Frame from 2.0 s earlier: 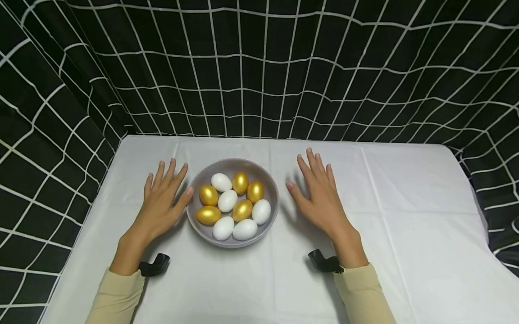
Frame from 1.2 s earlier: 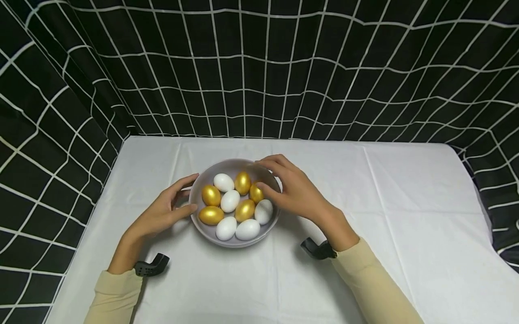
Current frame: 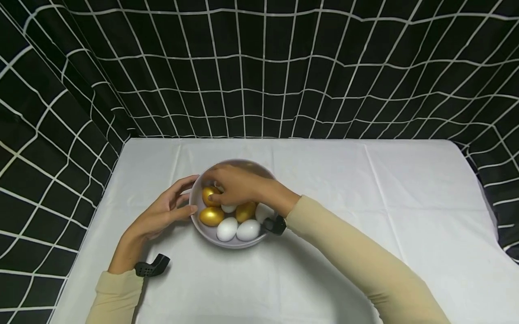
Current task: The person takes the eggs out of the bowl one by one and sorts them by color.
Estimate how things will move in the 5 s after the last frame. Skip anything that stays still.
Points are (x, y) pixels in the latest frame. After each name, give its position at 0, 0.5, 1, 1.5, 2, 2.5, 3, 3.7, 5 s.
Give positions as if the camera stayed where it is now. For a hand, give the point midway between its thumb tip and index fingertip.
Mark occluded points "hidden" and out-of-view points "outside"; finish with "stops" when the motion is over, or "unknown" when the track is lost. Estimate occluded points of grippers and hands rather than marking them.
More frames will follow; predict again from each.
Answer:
golden egg: (211, 196) (210, 196) (207, 200) (207, 196) (217, 189) (243, 174) (277, 167) (290, 174) (289, 175)
right hand: (221, 187) (222, 194) (221, 198) (219, 194) (229, 187) (253, 172) (287, 164) (296, 172) (297, 169)

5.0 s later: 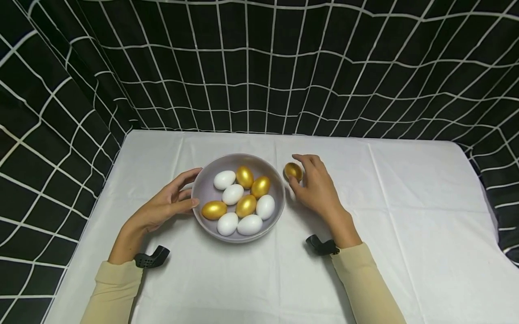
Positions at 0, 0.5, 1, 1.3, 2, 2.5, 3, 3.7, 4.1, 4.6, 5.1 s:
golden egg: (244, 176) (244, 176) (244, 176) (244, 176) (242, 176) (237, 176) (235, 177) (238, 172) (257, 161) (284, 161) (301, 165)
right hand: (300, 166) (288, 159) (275, 159) (265, 165) (258, 179) (251, 178) (249, 178) (249, 173) (265, 161) (293, 159) (308, 164)

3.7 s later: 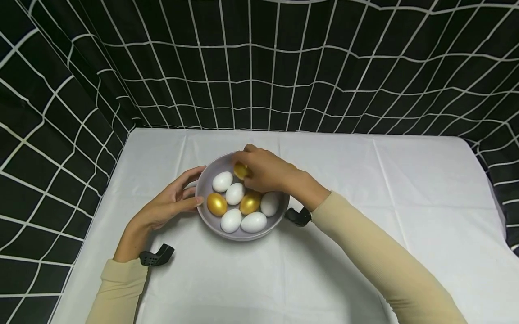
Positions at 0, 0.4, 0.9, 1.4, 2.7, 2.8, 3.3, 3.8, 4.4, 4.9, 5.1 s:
golden egg: (242, 170) (261, 159) (289, 159) (306, 163) (308, 171) (308, 171) (304, 171) stops
right hand: (253, 171) (269, 159) (297, 156) (312, 161) (314, 168) (314, 167) (317, 163) (309, 156) (275, 163) (261, 182) (263, 184)

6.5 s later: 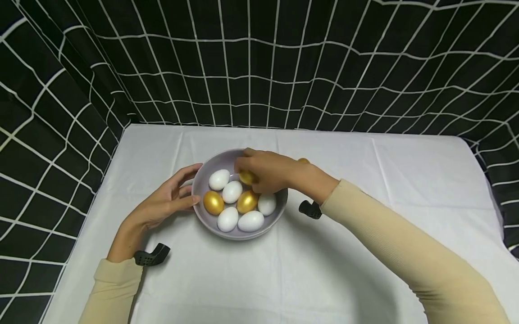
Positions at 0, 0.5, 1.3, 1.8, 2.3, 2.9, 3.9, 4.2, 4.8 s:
golden egg: (247, 177) (250, 174) (285, 162) (310, 160) (320, 164) (322, 168) stops
right hand: (259, 179) (260, 174) (293, 161) (316, 159) (325, 160) (327, 167) (320, 160) (303, 161) (263, 182)

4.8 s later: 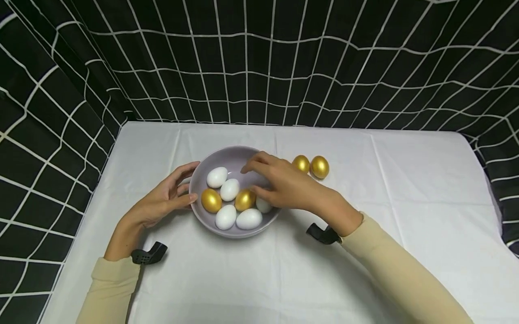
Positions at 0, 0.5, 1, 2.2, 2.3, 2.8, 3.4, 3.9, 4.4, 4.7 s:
golden egg: (245, 200) (242, 202) (240, 203) (238, 196) (238, 195) (246, 187) (264, 170) (290, 165) (312, 161) (323, 159)
right hand: (261, 180) (253, 194) (255, 199) (250, 196) (251, 195) (256, 188) (272, 171) (299, 164) (318, 159) (327, 157)

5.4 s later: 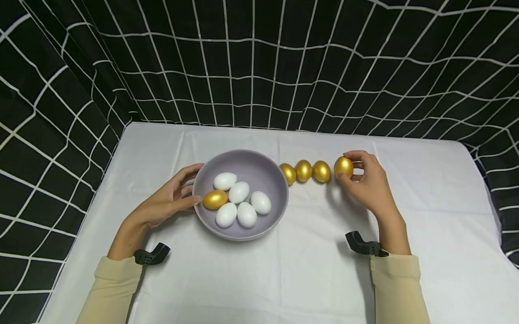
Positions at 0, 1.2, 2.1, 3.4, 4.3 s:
golden egg: (343, 168) (337, 175) hidden (358, 170) (358, 170)
golden egg: (215, 200) (215, 200) (215, 200) (213, 202) (229, 197)
right hand: (344, 165) (340, 172) (307, 166) (226, 202) (242, 195)

